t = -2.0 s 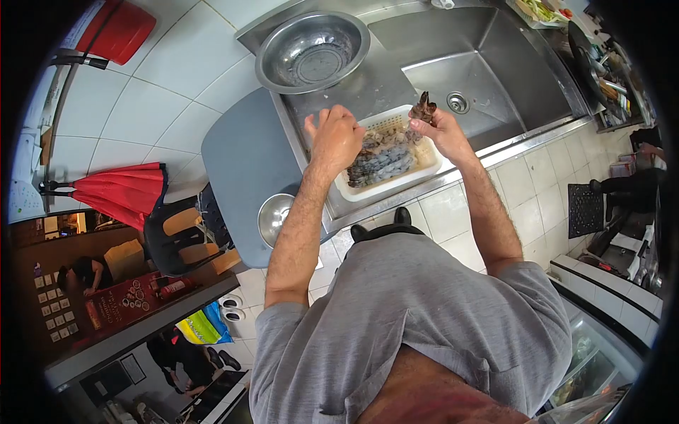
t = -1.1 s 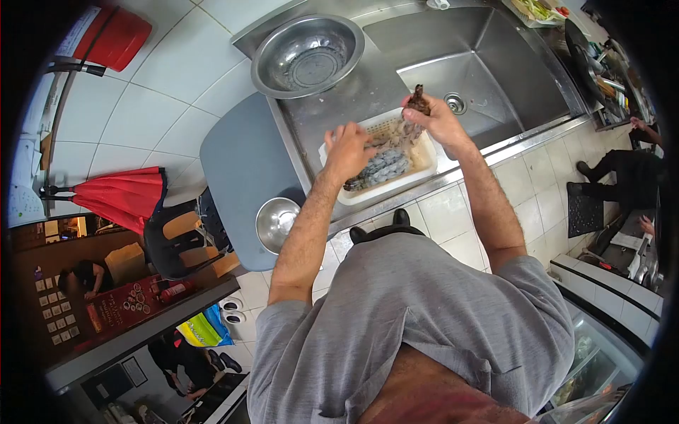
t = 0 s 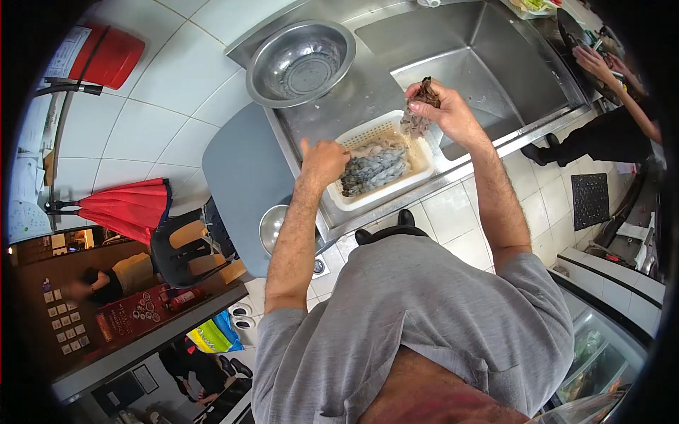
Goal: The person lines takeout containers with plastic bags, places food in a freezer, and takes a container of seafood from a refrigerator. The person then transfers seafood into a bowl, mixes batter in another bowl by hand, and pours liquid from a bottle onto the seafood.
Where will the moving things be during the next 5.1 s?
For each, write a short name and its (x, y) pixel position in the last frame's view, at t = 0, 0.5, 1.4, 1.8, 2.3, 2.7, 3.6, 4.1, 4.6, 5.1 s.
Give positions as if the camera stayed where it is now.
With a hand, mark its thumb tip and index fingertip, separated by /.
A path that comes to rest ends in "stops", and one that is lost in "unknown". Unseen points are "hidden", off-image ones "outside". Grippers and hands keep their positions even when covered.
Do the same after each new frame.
bunch of peeled shrimp: (419, 108) (408, 107) (275, 233) (287, 219) stops
white plastic basket of shrimp: (377, 161) (377, 161) (377, 161) (377, 161) (374, 158) (390, 173) (428, 274) (418, 368) (419, 360) (405, 366)
left hand: (346, 158)/(342, 159) (336, 166)/(332, 150) (271, 261)/(261, 257) (280, 253)/(265, 247) (280, 230)/(262, 221) (321, 200)/(325, 190) (373, 146)/(385, 149) (331, 65)/(330, 63) (333, 37)/(337, 38) (319, 42)/(322, 42)
right hand: (410, 104)/(408, 98) (395, 103)/(394, 97) (260, 238)/(259, 233) (299, 181)/(296, 164) (415, 152)/(419, 153) (442, 185)/(443, 185) (361, 277)/(366, 284) (269, 266)/(269, 283) (293, 285)/(296, 298) (246, 251)/(249, 260)

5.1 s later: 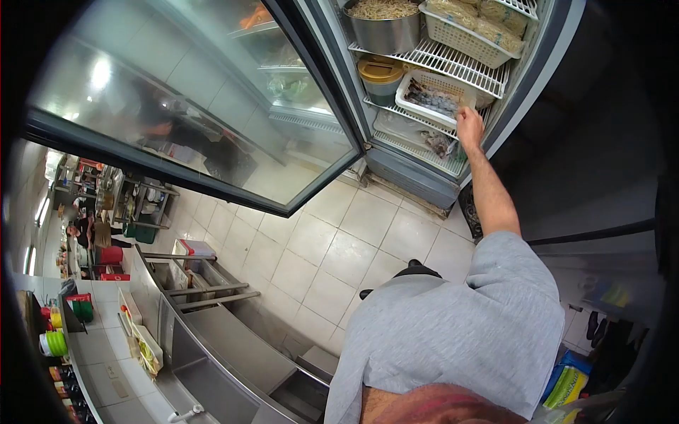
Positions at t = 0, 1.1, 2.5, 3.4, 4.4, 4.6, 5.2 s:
bunch of peeled shrimp: (473, 211) (473, 211) (425, 357) (230, 255) (158, 219) (156, 204) (132, 189)
white plastic basket of shrimp: (435, 99) (437, 76) (437, 76) (437, 76) hidden hidden hidden
small steel bowl: (478, 205) (478, 205) (426, 363) (226, 254) (154, 221) (152, 205) (129, 189)
glass refrigerator door: (202, 106) (202, 106) (322, 106) (385, 71) (385, 71) hidden hidden
left hand: (351, 356)/(348, 357) (398, 302)/(399, 305) (438, 356)/(435, 356) (262, 316)/(265, 322) (167, 246)/(171, 250) (162, 230)/(165, 234) (138, 211)/(141, 215)
right hand: (461, 115)/(460, 112) (367, 102)/(365, 99) (325, 162)/(323, 157) (301, 197)/(300, 196) (216, 208)/(221, 207) (212, 199)/(216, 198) (180, 177)/(183, 177)

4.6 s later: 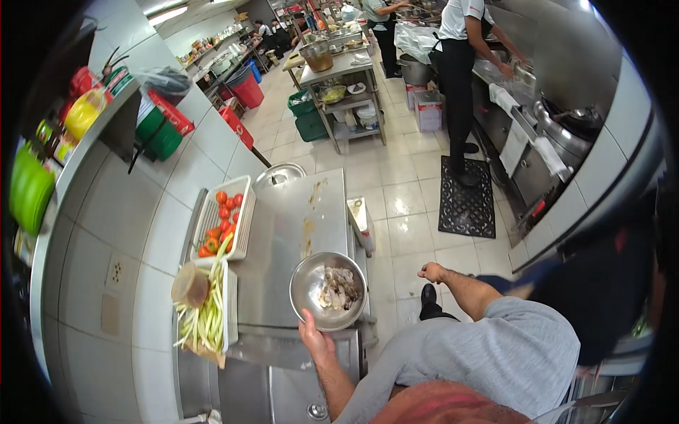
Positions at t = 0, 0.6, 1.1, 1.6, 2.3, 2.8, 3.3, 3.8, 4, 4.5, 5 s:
bunch of peeled shrimp: (338, 288) (324, 153) (322, 92) (298, 90) (251, 82) (227, 90) (219, 92) (238, 73) (237, 72) (242, 60) (252, 54)
small steel bowl: (328, 290) (316, 154) (319, 93) (296, 90) (251, 83) (225, 91) (218, 92) (237, 73) (236, 72) (242, 61) (251, 54)
left hand: (304, 311)/(305, 302) (303, 161)/(304, 167) (310, 104)/(311, 107) (293, 101)/(293, 106) (246, 89)/(247, 93) (221, 94)/(221, 97) (213, 93)/(213, 97) (233, 76)/(233, 79) (233, 75)/(234, 78) (240, 64)/(240, 66) (249, 56)/(249, 57)
right hand: (417, 275)/(422, 274) (411, 166)/(413, 169) (444, 159)/(450, 165) (344, 88)/(348, 91) (285, 93)/(288, 96) (252, 88)/(254, 91) (268, 92)/(271, 92) (278, 89)/(280, 89) (265, 77)/(266, 78) (269, 72)/(269, 73) (276, 62)/(277, 63)

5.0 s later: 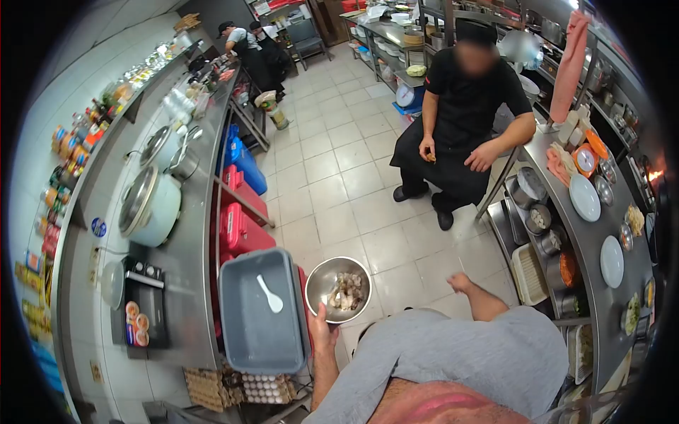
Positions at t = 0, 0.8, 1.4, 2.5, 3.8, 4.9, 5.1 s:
bunch of peeled shrimp: (346, 291) (297, 116) (287, 92) (308, 47) (324, 25) (336, 10) (337, 10)
small steel bowl: (338, 289) (293, 115) (284, 91) (306, 46) (323, 25) (335, 10) (337, 10)
left hand: (323, 304)/(320, 295) (281, 118)/(282, 121) (276, 92)/(277, 96) (301, 45)/(302, 48) (319, 23)/(319, 26) (331, 10)/(332, 11) (333, 9)/(334, 10)
right hand: (446, 279)/(452, 288) (393, 176)/(396, 182) (330, 88)/(333, 92) (339, 46)/(341, 49) (333, 22)/(334, 24) (360, 2)/(361, 0) (367, 5)/(371, 3)

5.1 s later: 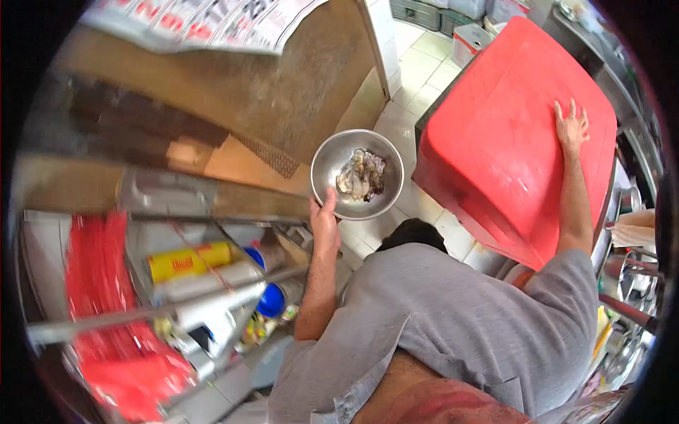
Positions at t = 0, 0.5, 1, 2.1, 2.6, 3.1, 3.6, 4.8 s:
bunch of peeled shrimp: (361, 176) (377, 50) outside (471, 1) outside outside hidden outside
small steel bowl: (356, 175) (372, 41) outside outside outside outside hidden outside
steel bowl of yellow batter: hidden hidden hidden (640, 142) (640, 142) (640, 142) (640, 142) (564, 33)
left hand: (329, 189)/(325, 182) (352, 27)/(353, 30) outside outside outside outside outside (569, 11)/(568, 12)
right hand: (554, 104)/(573, 98) (556, 48)/(570, 45) (553, 52)/(569, 58) (565, 71)/(574, 81) (604, 65)/(610, 75) (627, 97)/(625, 108) (627, 92)/(627, 102) (584, 26)/(582, 24)

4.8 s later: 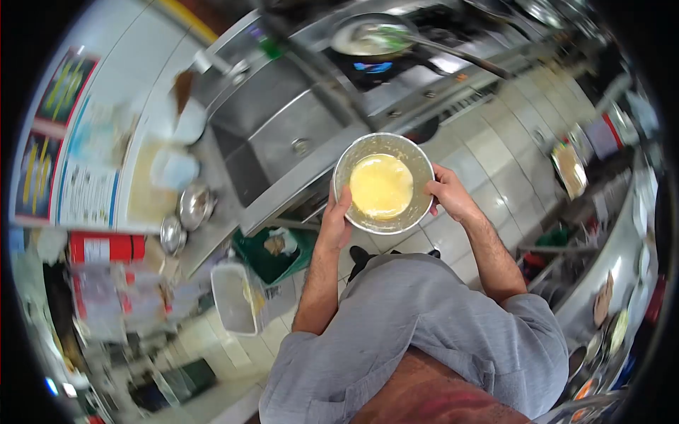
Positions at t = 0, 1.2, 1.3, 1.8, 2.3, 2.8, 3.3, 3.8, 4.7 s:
steel bowl of yellow batter: (383, 183) (273, 193) (274, 191) (266, 173) (258, 131) (256, 133) (249, 128) (252, 120) (247, 118)
white faucet handle: (242, 67) (233, 63) (232, 61) (214, 59) stops
left hand: (344, 188)/(349, 172) (205, 179)/(218, 172) (206, 176)/(219, 169) (211, 165)/(225, 159) (214, 144)/(225, 137) (212, 146)/(223, 139) (206, 141)/(218, 134) (208, 136)/(220, 129) (206, 132)/(217, 127)
right hand: (427, 187)/(414, 173) (230, 58)/(235, 64) (230, 60)/(234, 62) (222, 76)/(217, 84) (231, 126)/(224, 128) (242, 130)/(243, 132) (236, 132)/(240, 131) (223, 131)/(224, 132) (220, 125)/(228, 123)

